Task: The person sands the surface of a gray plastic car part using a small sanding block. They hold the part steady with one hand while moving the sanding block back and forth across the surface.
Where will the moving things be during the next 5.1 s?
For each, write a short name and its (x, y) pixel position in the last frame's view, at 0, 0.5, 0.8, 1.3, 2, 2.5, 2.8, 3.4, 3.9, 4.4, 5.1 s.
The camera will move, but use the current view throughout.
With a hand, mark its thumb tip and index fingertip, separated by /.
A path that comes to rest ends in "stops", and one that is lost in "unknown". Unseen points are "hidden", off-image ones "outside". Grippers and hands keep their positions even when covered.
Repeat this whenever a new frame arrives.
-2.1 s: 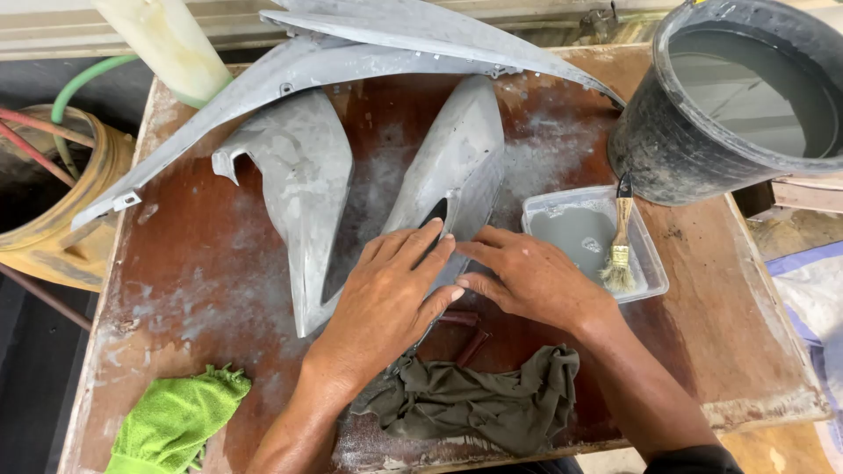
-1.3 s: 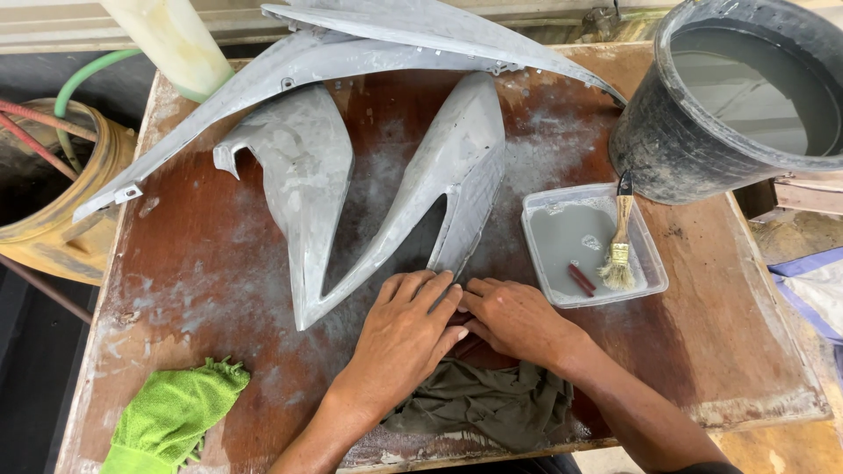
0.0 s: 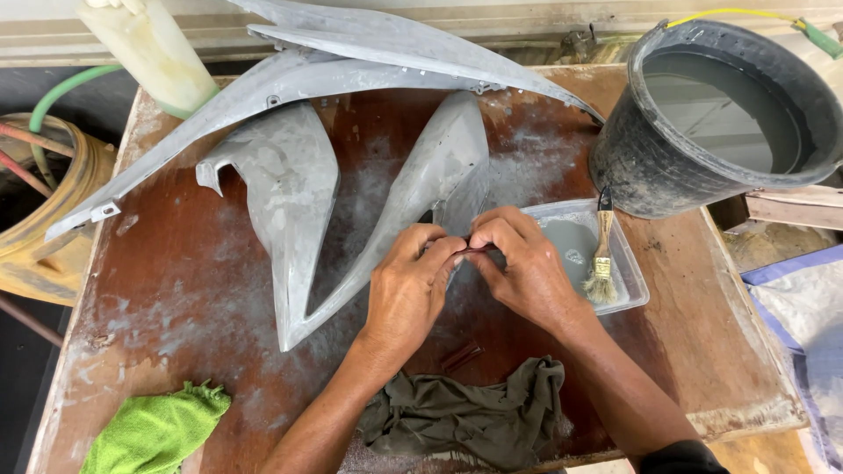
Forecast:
dark red sandpaper block: (470, 250) (473, 246) (455, 242) (455, 248) (457, 266) (467, 265) (458, 254) (454, 259) (464, 270) (469, 277) (545, 233)
left hand: (459, 253)/(463, 248) (464, 251)/(471, 247) (447, 250)/(458, 233) (448, 270)/(466, 225) (467, 271)/(476, 250) (459, 281)/(477, 265) (448, 276)/(461, 240) (440, 292)/(446, 210) (454, 286)/(453, 223) (459, 286)/(472, 258) (509, 309)/(515, 274)
right hand: (470, 256)/(478, 249) (475, 256)/(475, 256) (480, 262)/(463, 248) (505, 273)/(466, 252) (476, 278)/(485, 270) (480, 261)/(494, 248) (479, 277)/(455, 263) (481, 282)/(450, 239) (458, 294)/(450, 247) (464, 300)/(449, 273) (551, 237)/(549, 247)

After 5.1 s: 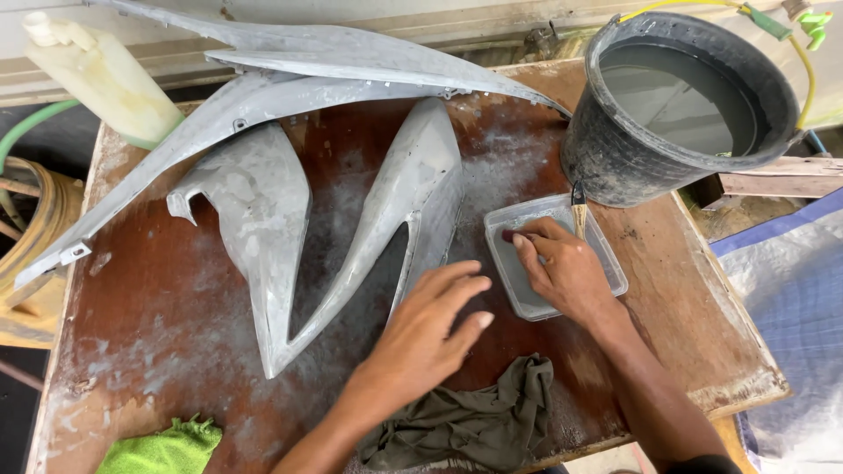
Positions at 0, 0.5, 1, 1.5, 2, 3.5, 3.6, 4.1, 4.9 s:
gray V-shaped plastic panel: (390, 209) (390, 209) (390, 209) (375, 228) (372, 225) (390, 228) stops
dark red sandpaper block: (514, 238) (532, 247) (451, 249) (348, 278) (335, 298) (390, 278) (385, 296) (401, 273) (385, 313)
left hand: (484, 319)/(488, 283) (523, 275)/(513, 259) (403, 258)/(398, 243) (246, 276)/(218, 264) (295, 254)/(249, 213) (362, 320)/(349, 264) (361, 319)/(350, 261) (331, 295)/(353, 265) (339, 295)/(360, 277)
right hand: (522, 241)/(521, 249) (534, 254)/(536, 247) (447, 266)/(465, 278) (341, 294)/(346, 286) (329, 314)/(328, 304) (390, 294)/(378, 265) (383, 313)/(368, 283) (395, 288)/(388, 259) (382, 329)/(373, 308)

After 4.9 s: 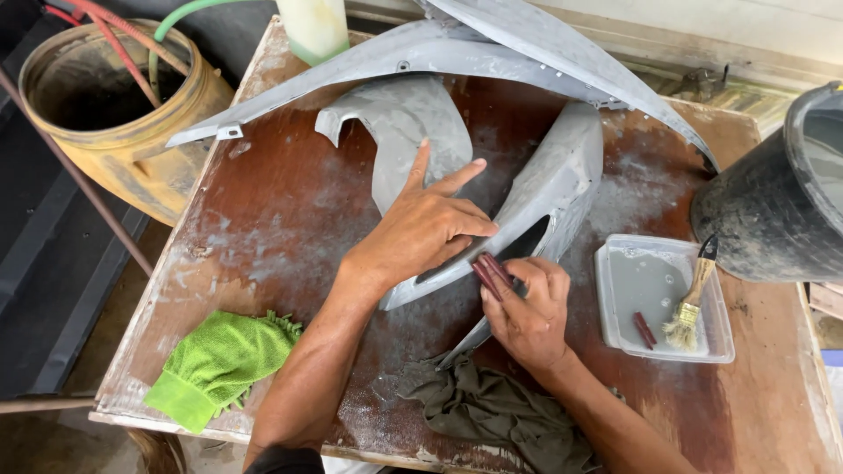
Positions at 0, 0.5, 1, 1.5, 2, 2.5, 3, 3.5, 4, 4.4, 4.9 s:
dark red sandpaper block: (491, 275) (452, 299) (472, 291) (504, 264) (546, 235) (533, 242) (530, 235) (550, 211) (530, 228) (539, 224) (557, 223)
right hand: (483, 289)/(482, 267) (453, 309)/(445, 287) (465, 300)/(459, 279) (497, 273)/(496, 255) (537, 243)/(536, 227) (529, 253)/(526, 234) (526, 244)/(526, 226) (542, 223)/(540, 211) (524, 237)/(520, 223) (532, 236)/(528, 222) (548, 234)/(549, 225)

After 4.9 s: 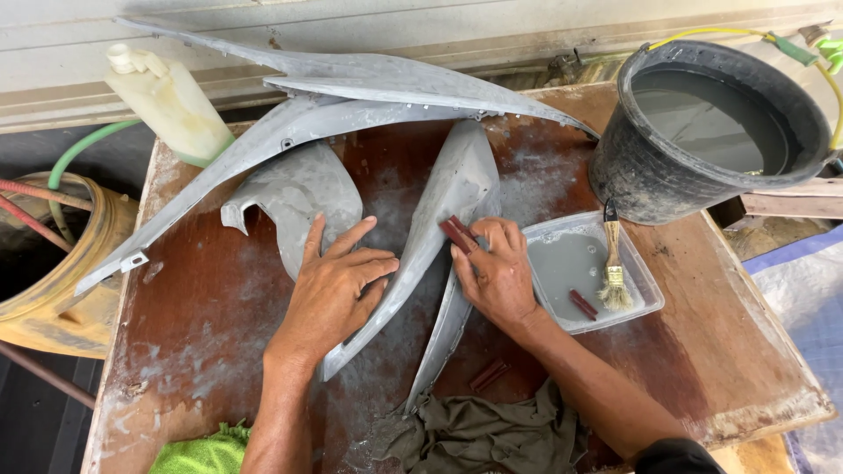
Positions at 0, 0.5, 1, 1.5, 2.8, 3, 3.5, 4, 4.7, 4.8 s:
dark red sandpaper block: (460, 236) (467, 247) (455, 296) (436, 348) (446, 262) (426, 289) (384, 352) (422, 300) (440, 256) (429, 274)
left hand: (382, 282)/(395, 269) (409, 277)/(407, 251) (399, 274)/(408, 253) (399, 276)/(406, 251) (396, 275)/(408, 254) (384, 274)/(404, 252) (377, 270)/(396, 232) (379, 268)/(391, 235) (394, 276)/(396, 251) (399, 280)/(398, 254)
right hand: (455, 248)/(454, 240) (464, 259)/(459, 251) (450, 308)/(446, 295) (432, 357)/(432, 352) (441, 275)/(444, 287) (416, 305)/(417, 304) (385, 361)/(377, 344) (419, 309)/(415, 294) (436, 269)/(439, 269) (427, 287)/(423, 279)

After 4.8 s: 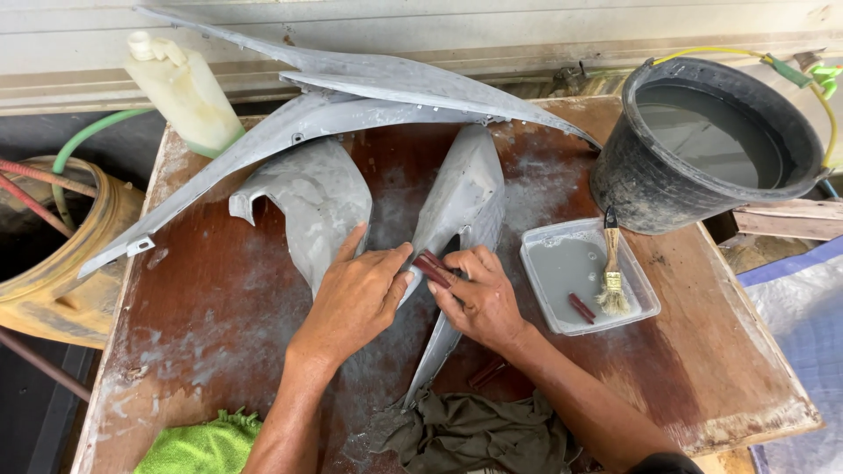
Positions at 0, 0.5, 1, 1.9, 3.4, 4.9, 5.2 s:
dark red sandpaper block: (433, 270) (444, 251) (454, 231) (453, 249) (471, 269) (447, 335) (436, 366)
left hand: (406, 274)/(404, 248) (417, 294)/(406, 250) stops
right hand: (431, 283)/(427, 275) (441, 262)/(443, 258) (449, 243)/(445, 236) (448, 260)/(450, 260) (462, 280)/(462, 275) (447, 345)/(451, 338) (432, 372)/(433, 366)

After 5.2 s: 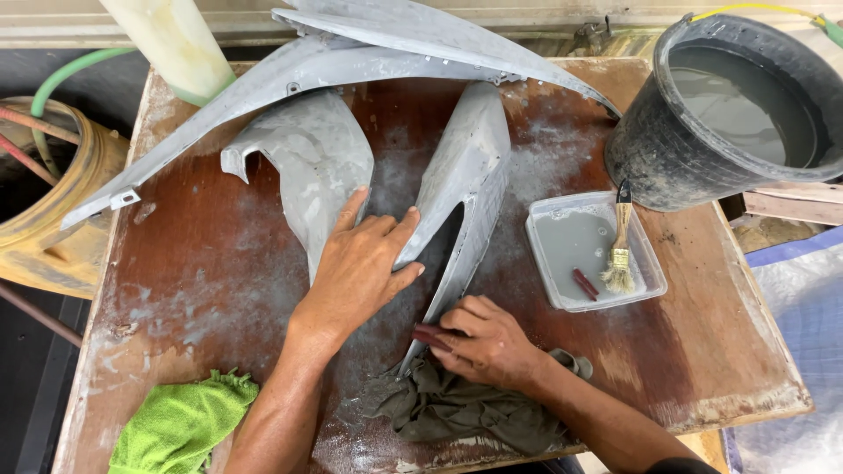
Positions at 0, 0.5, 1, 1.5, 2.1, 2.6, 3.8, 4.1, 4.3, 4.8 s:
dark red sandpaper block: (435, 337) (451, 301) (470, 264) (471, 254) (454, 287) (429, 342) (445, 307) (458, 291) stops
right hand: (431, 343)/(432, 336) (449, 310)/(448, 301) (469, 272)/(470, 269) (469, 266)/(466, 259) (445, 301)/(442, 291) (428, 350)/(410, 337) (440, 321)/(440, 312) (454, 302)/(454, 290) (449, 315)/(450, 307) (451, 306)/(446, 302)

